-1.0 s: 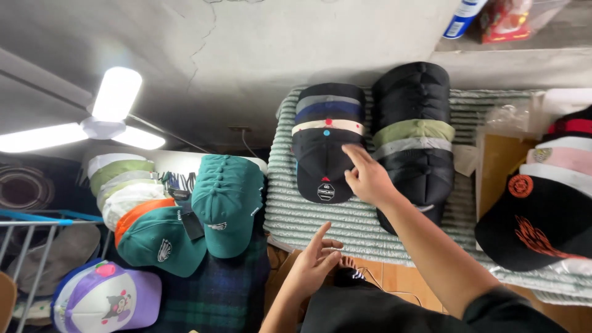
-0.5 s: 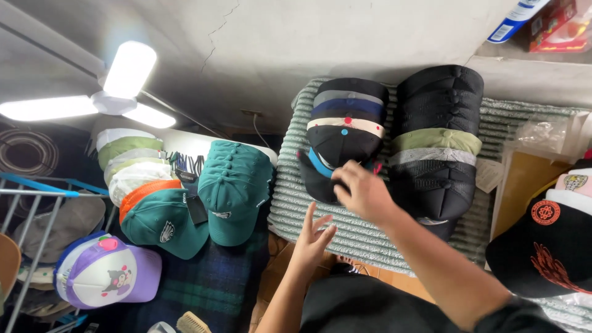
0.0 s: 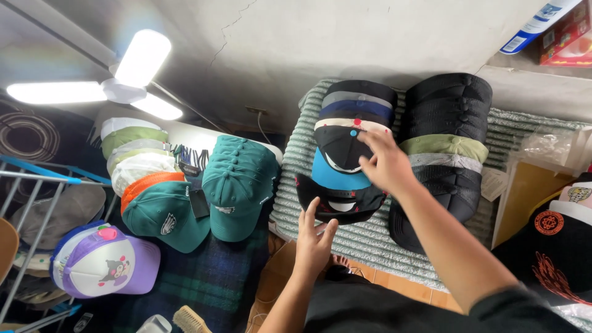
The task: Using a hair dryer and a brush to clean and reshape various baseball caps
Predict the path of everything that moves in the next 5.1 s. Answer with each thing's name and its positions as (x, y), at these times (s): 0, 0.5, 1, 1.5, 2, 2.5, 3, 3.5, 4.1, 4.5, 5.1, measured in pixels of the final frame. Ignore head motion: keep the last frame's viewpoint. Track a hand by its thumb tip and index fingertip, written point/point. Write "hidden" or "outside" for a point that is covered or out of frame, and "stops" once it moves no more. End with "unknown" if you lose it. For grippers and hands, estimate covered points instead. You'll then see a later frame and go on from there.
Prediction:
black cap with red logo and round sticker: (342, 203) (347, 176) (358, 196) (358, 199) (361, 203) (358, 206) (358, 206) (356, 207) (358, 206) (369, 209) (367, 222)
black cap with light blue brim: (341, 158) (343, 147) (364, 177) (358, 180) (363, 186) (360, 191) hidden hidden hidden hidden hidden
cream cap with red button: (352, 124) (338, 133) (353, 166) (346, 179) (357, 185) (353, 191) (352, 192) (347, 192) (356, 190) (367, 192) (367, 203)
black cap with white logo: (354, 116) (354, 116) (354, 116) (337, 154) (349, 163) (347, 164) (347, 165) (334, 169) (351, 165) (359, 170) (355, 183)
navy blue cap: (355, 107) (355, 107) (355, 107) (355, 107) (349, 123) (345, 126) (339, 138) (335, 160) (364, 122) (355, 125) (358, 130)
gray cap with red print: (356, 97) (356, 97) (356, 97) (356, 97) (356, 97) (356, 97) (356, 97) (350, 141) (367, 83) (351, 85) (361, 97)
left hand: (334, 222)/(319, 199) (349, 185)/(328, 137) (346, 210)/(343, 187) (337, 212)/(337, 193) (343, 213)/(345, 196) (338, 218)/(339, 204) (339, 216)/(337, 209) (337, 219)/(334, 211) (339, 222)/(337, 209) (341, 222)/(340, 210) (339, 231)/(336, 222)
right hand: (362, 160)/(359, 139) (365, 147)/(350, 147) (377, 146)/(360, 144) (351, 166)/(351, 156) (367, 123)/(363, 107) (353, 129)/(361, 101) (355, 150)/(357, 138) (354, 180)/(356, 174) (382, 128)/(385, 116) (363, 113)/(362, 115) (383, 133)/(378, 118)

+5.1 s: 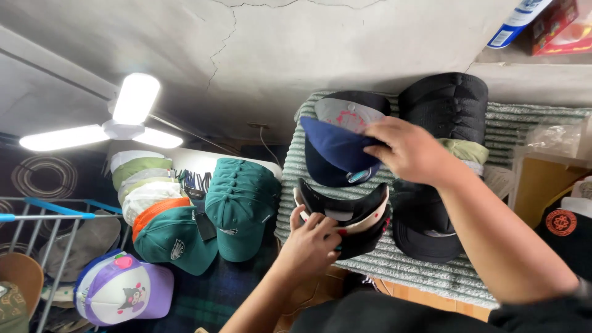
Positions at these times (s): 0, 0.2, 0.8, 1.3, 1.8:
black cap with red logo and round sticker: (357, 244) (352, 222) (357, 172) (333, 182) hidden
black cap with light blue brim: hidden hidden (360, 134) (336, 151) hidden
cream cap with red button: (352, 227) (356, 192) (363, 124) (338, 141) hidden
navy blue cap: (340, 151) (411, 140) (461, 249) (337, 272) outside
left hand: (336, 251)/(332, 242) (339, 217)/(340, 201) (338, 147)/(314, 130) (311, 267)/(316, 252) outside
right hand: (368, 151)/(361, 135) (480, 186)/(487, 162) (508, 290)/(505, 282) (363, 287)/(359, 283) outside

